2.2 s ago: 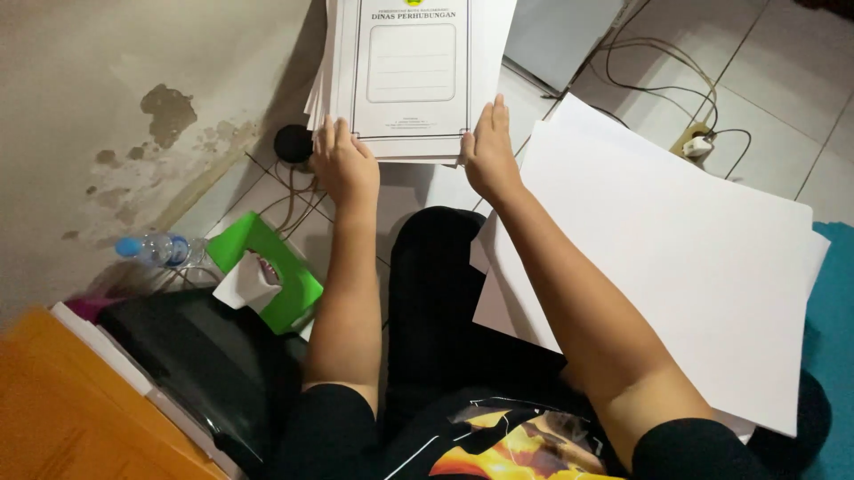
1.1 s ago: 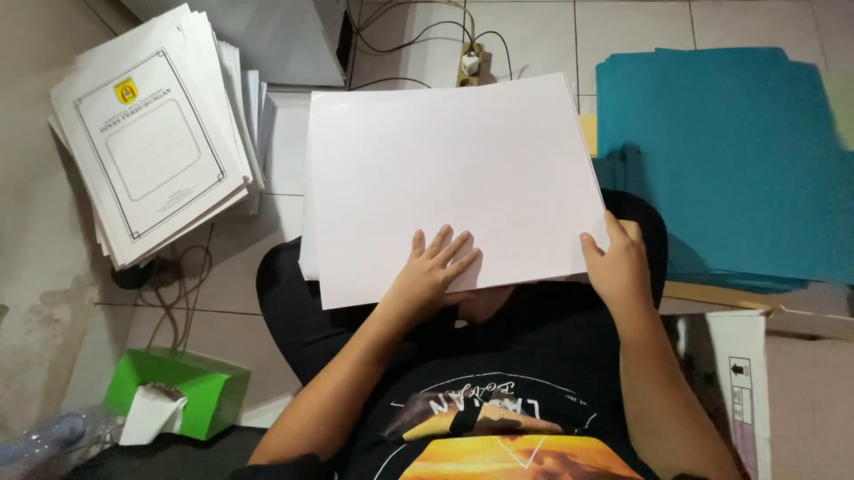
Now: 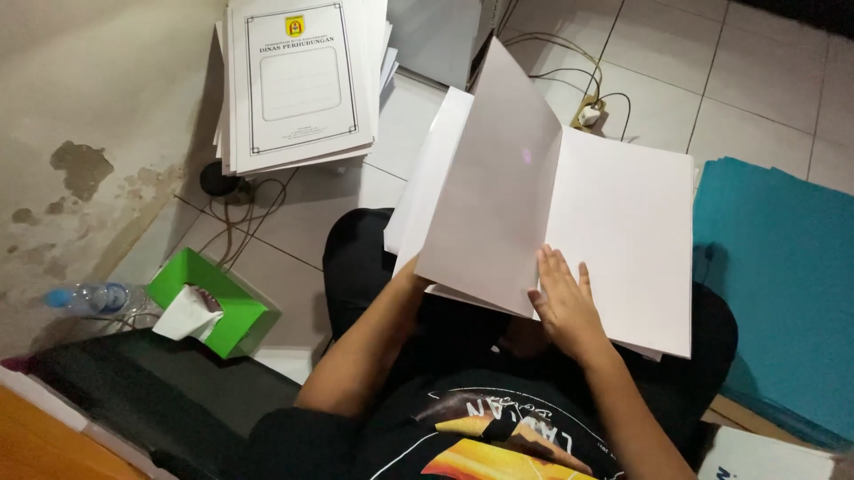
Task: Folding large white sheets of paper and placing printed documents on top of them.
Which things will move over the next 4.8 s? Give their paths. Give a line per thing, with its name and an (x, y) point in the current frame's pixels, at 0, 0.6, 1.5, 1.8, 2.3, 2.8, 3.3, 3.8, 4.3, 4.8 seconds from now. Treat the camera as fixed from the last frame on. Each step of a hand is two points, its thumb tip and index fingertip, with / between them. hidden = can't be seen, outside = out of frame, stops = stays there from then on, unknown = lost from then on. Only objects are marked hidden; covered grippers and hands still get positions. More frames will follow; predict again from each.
white printed paper folder: (491, 193) (479, 200) (475, 201) (476, 200) (479, 204) (482, 204) (480, 196) (483, 203) (482, 207) (478, 200)
left hand: (428, 190)/(462, 197) (521, 211)/(528, 185) (535, 209)/(529, 177) (554, 147)/(566, 128) (526, 163)/(529, 149) (513, 173)/(520, 147) (514, 171)/(519, 148) (561, 150)/(570, 128) (555, 141)/(555, 118) (542, 244)/(556, 213)
right hand: (528, 289)/(537, 254) (535, 289)/(538, 253) (526, 275)/(539, 243) (523, 283)/(533, 251) (538, 221)/(542, 190) (539, 153)/(551, 129) (533, 246)/(543, 214) (532, 283)/(539, 249) (561, 172)/(564, 145) (544, 261)/(551, 226)

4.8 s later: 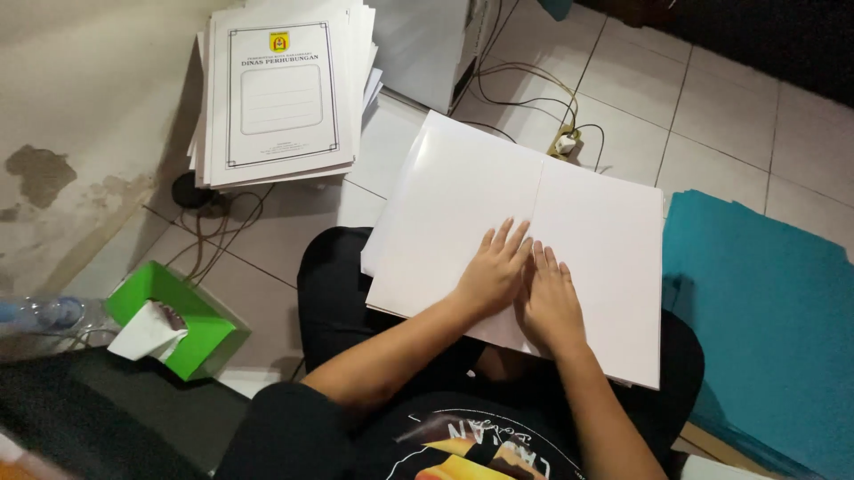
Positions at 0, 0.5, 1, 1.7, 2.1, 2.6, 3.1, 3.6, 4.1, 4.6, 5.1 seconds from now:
white printed paper folder: (456, 224) (446, 243) (497, 191) (290, 93) stops
white printed paper folder: (603, 260) (603, 260) (603, 260) (603, 260) (603, 260) (519, 243) (523, 240) (511, 229) (519, 232) (527, 227) (484, 222)
left hand: (518, 270)/(531, 241) (458, 336)/(480, 303) (390, 251)/(398, 222) (233, 160)/(214, 150) (404, 235)/(410, 222) (505, 334)/(539, 312) (514, 319)/(520, 274) (500, 298)/(516, 274) (572, 314)/(570, 246) (560, 306)/(562, 246) (417, 299)/(435, 243)
right hand: (520, 287)/(527, 253) (536, 277)/(538, 250) (502, 294)/(502, 299) (326, 141)/(358, 110) (455, 207)/(450, 194) (638, 346)/(654, 340) (661, 330)/(677, 316) (573, 325)/(602, 271) (539, 328)/(578, 264) (542, 332)/(576, 270) (517, 309)/(527, 271)

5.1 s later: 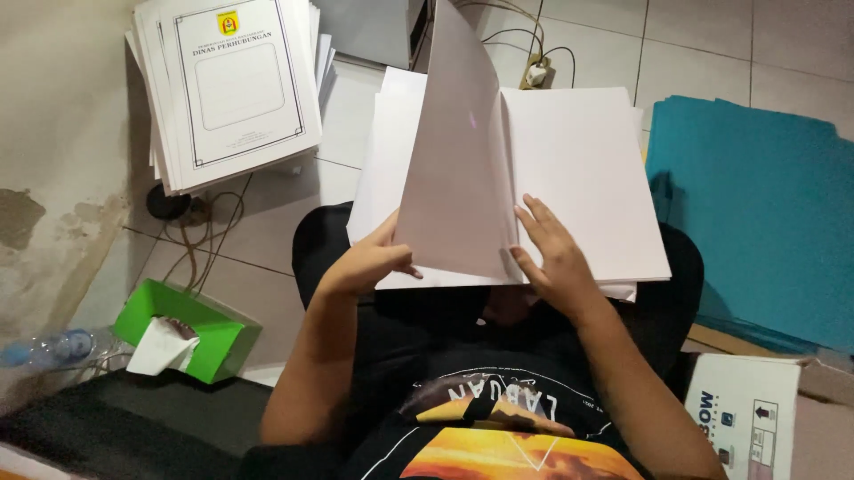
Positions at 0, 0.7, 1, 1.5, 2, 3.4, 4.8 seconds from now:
white printed paper folder: (460, 167) (439, 187) (442, 190) (436, 191) (440, 178) (442, 154) (236, 74)
white printed paper folder: (584, 180) (584, 180) (584, 180) (584, 180) (584, 180) (584, 180) (493, 170)
left hand: (411, 259)/(419, 201) (493, 150)/(494, 124) (485, 152)/(484, 125) (483, 149)/(483, 123) (522, 115)/(519, 88) (356, 223)/(347, 186) (518, 288)/(522, 233)
right hand: (511, 249)/(515, 209) (500, 241)/(511, 206) (487, 130)/(494, 104) (501, 203)/(507, 173) (510, 243)/(517, 202) (502, 196)/(503, 183) (614, 197)/(618, 183)

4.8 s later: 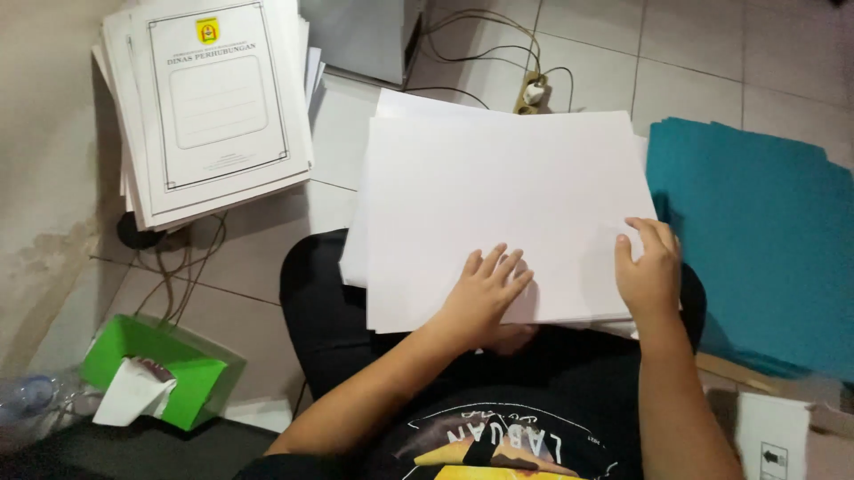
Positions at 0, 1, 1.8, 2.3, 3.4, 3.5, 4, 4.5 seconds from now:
white printed paper folder: (504, 216) (478, 195) (441, 216) (442, 219) (447, 238) (445, 240) (518, 194) (214, 59)
left hand: (526, 332)/(531, 275) (492, 282)/(496, 244) (501, 201)/(498, 171) (492, 195)/(493, 166) (471, 375)/(511, 322) (466, 358)/(496, 323) (372, 276)/(369, 248) (153, 174)/(140, 171)
right hand: (623, 235)/(627, 221) (513, 275)/(517, 237) (505, 229)/(513, 195) (501, 178)/(510, 149) (580, 271)/(565, 270) (581, 270)/(567, 268) (496, 301)/(503, 305) (318, 113)/(304, 89)

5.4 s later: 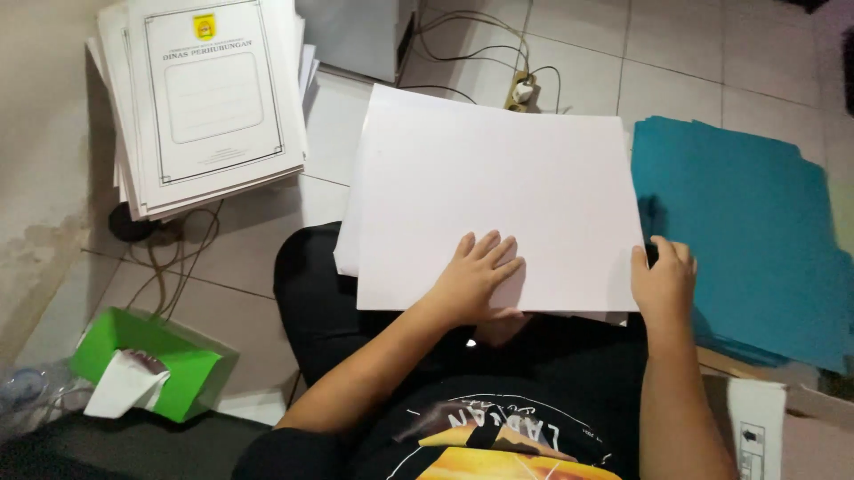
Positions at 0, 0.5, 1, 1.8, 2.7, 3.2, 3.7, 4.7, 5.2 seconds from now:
white printed paper folder: (496, 207) (518, 208) (519, 200) (492, 200) (434, 207) (431, 208) (433, 202) (435, 208) (429, 221)
left hand: (519, 317)/(521, 261) (523, 292)/(513, 248) (517, 278)/(510, 247) (490, 259)/(501, 233) (472, 198)/(468, 167) (465, 194)/(464, 165) (508, 160)/(509, 133) (508, 236)/(519, 206) (465, 308)/(498, 284)
right hand: (637, 249)/(653, 240) (655, 264)/(667, 236) (664, 255)/(650, 231) (520, 269)/(514, 234) (484, 238)/(492, 203) (478, 161)/(489, 134) (491, 303)/(498, 261) (537, 253)/(556, 204) (538, 237)/(533, 246)

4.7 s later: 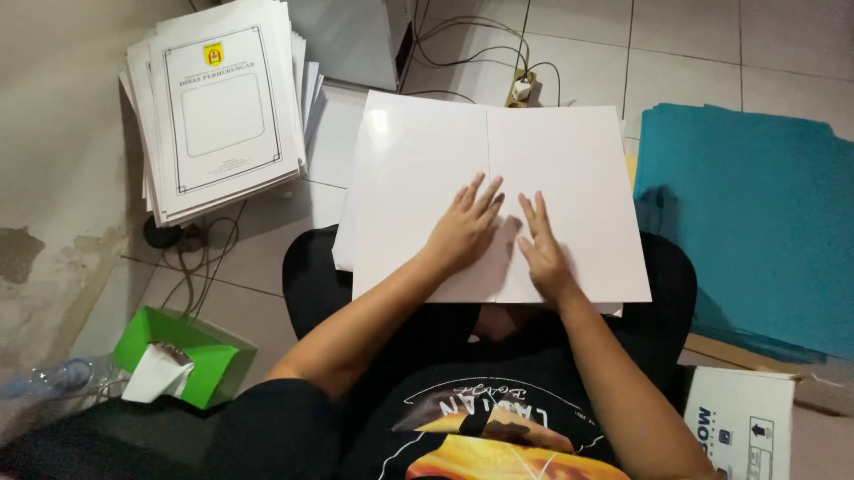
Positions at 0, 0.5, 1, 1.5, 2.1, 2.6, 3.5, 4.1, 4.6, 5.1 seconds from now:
white printed paper folder: (423, 203) (409, 214) (348, 130) (227, 101) (216, 110) stops
white printed paper folder: (574, 193) (574, 193) (574, 193) (574, 193) (574, 193) (492, 201) (475, 192) (427, 198) stops
left hand: (496, 227)/(504, 198) (449, 297)/(480, 273) (248, 220)/(224, 203) (178, 193)/(147, 183) (417, 228)/(428, 208) (487, 305)/(505, 257) (483, 265)/(494, 254) (476, 196)/(475, 166) (466, 184)/(467, 157) (469, 179)/(466, 151)
right hand: (521, 242)/(537, 193) (523, 227)/(519, 235) (403, 244)/(402, 216) (293, 138)/(309, 111) (480, 197)/(488, 169) (622, 264)/(655, 248) (488, 227)/(484, 196) (475, 256)/(486, 220) (469, 144)/(482, 117) (477, 251)/(489, 215)

